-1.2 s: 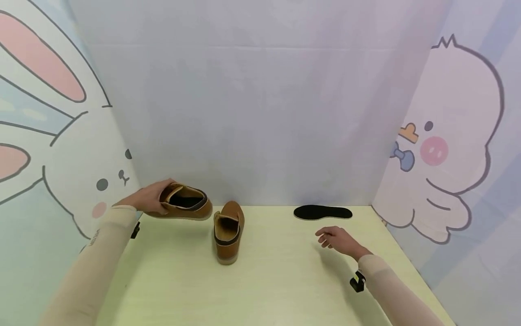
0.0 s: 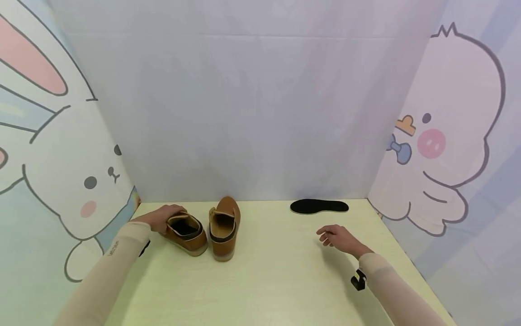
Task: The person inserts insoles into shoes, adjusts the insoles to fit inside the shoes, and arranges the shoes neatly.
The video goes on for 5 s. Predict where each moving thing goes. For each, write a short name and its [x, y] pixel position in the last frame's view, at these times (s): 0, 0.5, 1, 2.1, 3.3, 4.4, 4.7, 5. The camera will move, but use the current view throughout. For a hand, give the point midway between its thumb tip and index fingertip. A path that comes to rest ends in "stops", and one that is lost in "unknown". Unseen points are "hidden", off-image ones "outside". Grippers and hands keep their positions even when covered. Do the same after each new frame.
brown leather shoe: [224, 228] [224, 228] [224, 228] [224, 228] [224, 228] [225, 228] [228, 227] [240, 222]
left hand: [174, 227] [175, 210] [196, 239] [182, 232] [182, 215] [224, 214] [227, 214] [240, 210]
right hand: [323, 237] [325, 238] [320, 240] [316, 242] [316, 244] [314, 244] [317, 244] [319, 245]

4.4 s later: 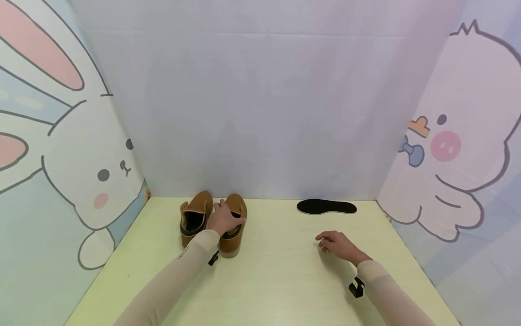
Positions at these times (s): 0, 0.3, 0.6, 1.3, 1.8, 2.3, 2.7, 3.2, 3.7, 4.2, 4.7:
brown leather shoe: [232, 225] [234, 224] [246, 219] [273, 228] [273, 230] [272, 231] [281, 234] stops
left hand: [231, 212] [234, 211] [247, 208] [274, 218] [273, 213] [256, 226] [267, 235] [263, 235] [260, 229] [271, 230] [287, 223]
right hand: [321, 245] [323, 245] [326, 246] [329, 246] [324, 245] [307, 244] [297, 241] [285, 242] [294, 238] stops

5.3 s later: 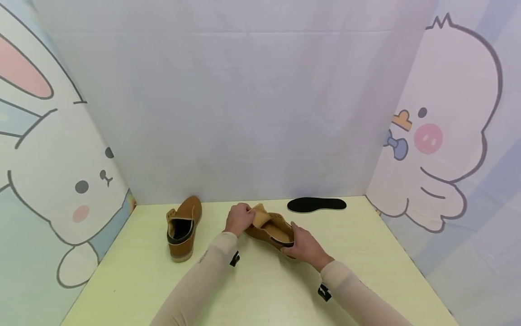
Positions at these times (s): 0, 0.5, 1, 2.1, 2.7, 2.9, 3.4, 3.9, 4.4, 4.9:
black insole: [316, 204] [316, 204] [316, 204] [316, 204] [316, 204] [316, 204] [316, 204] [316, 205] [323, 219] [322, 233]
left hand: [252, 218] [249, 221] [261, 220] [264, 235] stops
right hand: [287, 238] [288, 238] [286, 234] [287, 224] [286, 232] [287, 228] [298, 207] [310, 215] [315, 227] [315, 237]

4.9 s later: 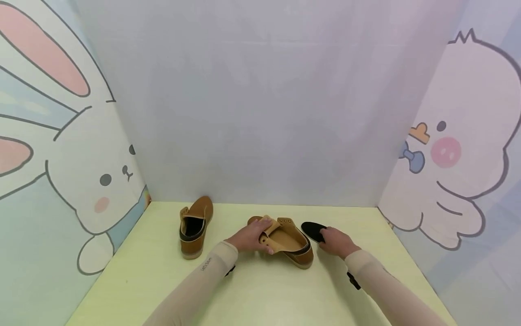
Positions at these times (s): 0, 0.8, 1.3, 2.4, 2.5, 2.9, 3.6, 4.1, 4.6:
black insole: [331, 241] [334, 246] [334, 238] [301, 233] [297, 234] [292, 235] [285, 235] [277, 234] [275, 233]
right hand: [324, 244] [333, 250] [334, 238] [308, 235] [305, 237] [298, 236] [286, 237] [280, 236] [278, 236]

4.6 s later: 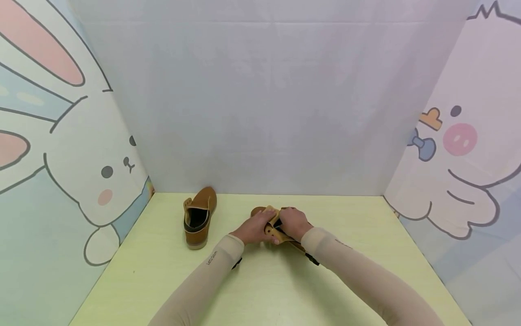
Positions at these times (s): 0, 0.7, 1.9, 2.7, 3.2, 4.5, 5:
right hand: [283, 227] [280, 229] [282, 231] [291, 240] [300, 243] stops

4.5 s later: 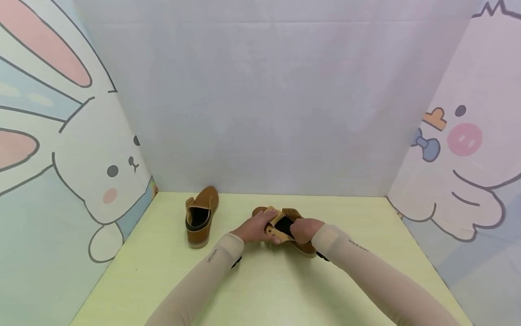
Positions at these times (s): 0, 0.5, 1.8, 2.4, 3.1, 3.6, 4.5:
right hand: [301, 243] [302, 244] [296, 243] [303, 219] stops

